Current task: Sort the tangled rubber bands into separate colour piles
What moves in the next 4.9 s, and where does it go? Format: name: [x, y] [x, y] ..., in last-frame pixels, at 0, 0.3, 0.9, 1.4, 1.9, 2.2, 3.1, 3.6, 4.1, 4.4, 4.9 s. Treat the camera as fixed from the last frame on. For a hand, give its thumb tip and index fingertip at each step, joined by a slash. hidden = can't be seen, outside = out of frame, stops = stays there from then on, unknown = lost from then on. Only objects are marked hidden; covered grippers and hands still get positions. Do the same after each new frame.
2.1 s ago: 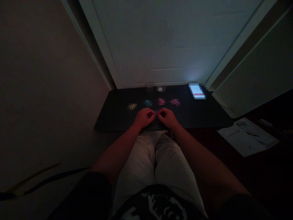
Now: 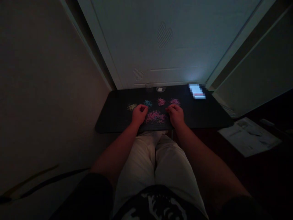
left hand: [147, 108]/[147, 109] [149, 107]/[149, 108] [146, 104]/[146, 105] [146, 106]/[147, 107] [144, 118]/[144, 115] [145, 123]/[145, 118] [145, 119]/[145, 119] [143, 115]/[143, 115] [141, 113]/[141, 113] stops
right hand: [168, 107]/[169, 109] [169, 106]/[171, 108] [168, 107]/[170, 108] [166, 108]/[167, 109] [166, 112]/[165, 113] [167, 112]/[166, 114] [169, 113]/[168, 115] [169, 114]/[168, 115] [169, 115]/[168, 116] [167, 116]/[167, 118] [166, 116]/[165, 118]

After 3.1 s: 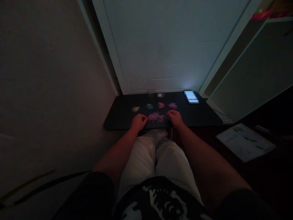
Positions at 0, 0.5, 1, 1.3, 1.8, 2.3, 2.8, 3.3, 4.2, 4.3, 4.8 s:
left hand: [147, 119]/[147, 120] [145, 116]/[146, 116] [144, 114]/[144, 115] [144, 114]/[144, 114] [144, 113]/[144, 114] [147, 115]/[146, 115] [153, 113]/[153, 114] [154, 114]/[154, 115] [155, 118]/[156, 115] [155, 117]/[155, 115] [155, 117]/[155, 117]
right hand: [168, 114]/[167, 116] [168, 115]/[167, 116] [167, 115]/[167, 117] [166, 116]/[166, 118] [165, 116]/[165, 118] [166, 115]/[165, 117] [161, 113]/[159, 111] [158, 116]/[157, 115] stops

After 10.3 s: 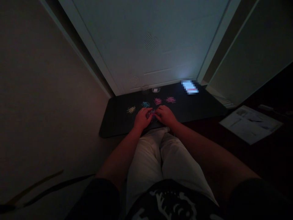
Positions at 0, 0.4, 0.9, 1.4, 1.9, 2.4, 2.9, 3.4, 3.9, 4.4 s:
left hand: [152, 115]/[152, 110] [152, 115]/[152, 115] stops
right hand: [155, 115]/[155, 115] [155, 114]/[155, 115] [157, 113]/[156, 114] [158, 111]/[157, 112] [162, 108]/[161, 109] [164, 107]/[163, 108] [165, 106]/[164, 107] [173, 100]/[172, 101] [180, 102]/[177, 100] [168, 111]/[167, 111]

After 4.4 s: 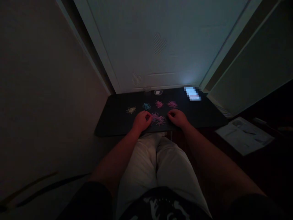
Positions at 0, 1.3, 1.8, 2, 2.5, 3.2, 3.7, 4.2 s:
right hand: [169, 115]/[168, 115] [158, 116]/[157, 117] [160, 115]/[158, 116] [160, 115]/[158, 114] [155, 117]/[154, 117] stops

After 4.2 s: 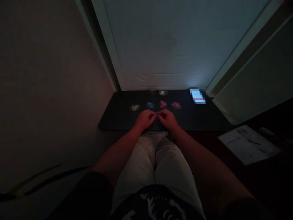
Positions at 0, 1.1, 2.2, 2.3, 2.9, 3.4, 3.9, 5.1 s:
right hand: [159, 116]/[158, 116] [158, 117]/[157, 117] [159, 116]/[158, 117] [159, 116]/[159, 116] [159, 116]/[159, 117] [158, 117]/[157, 116] [162, 115]/[161, 115] [165, 113]/[164, 114]

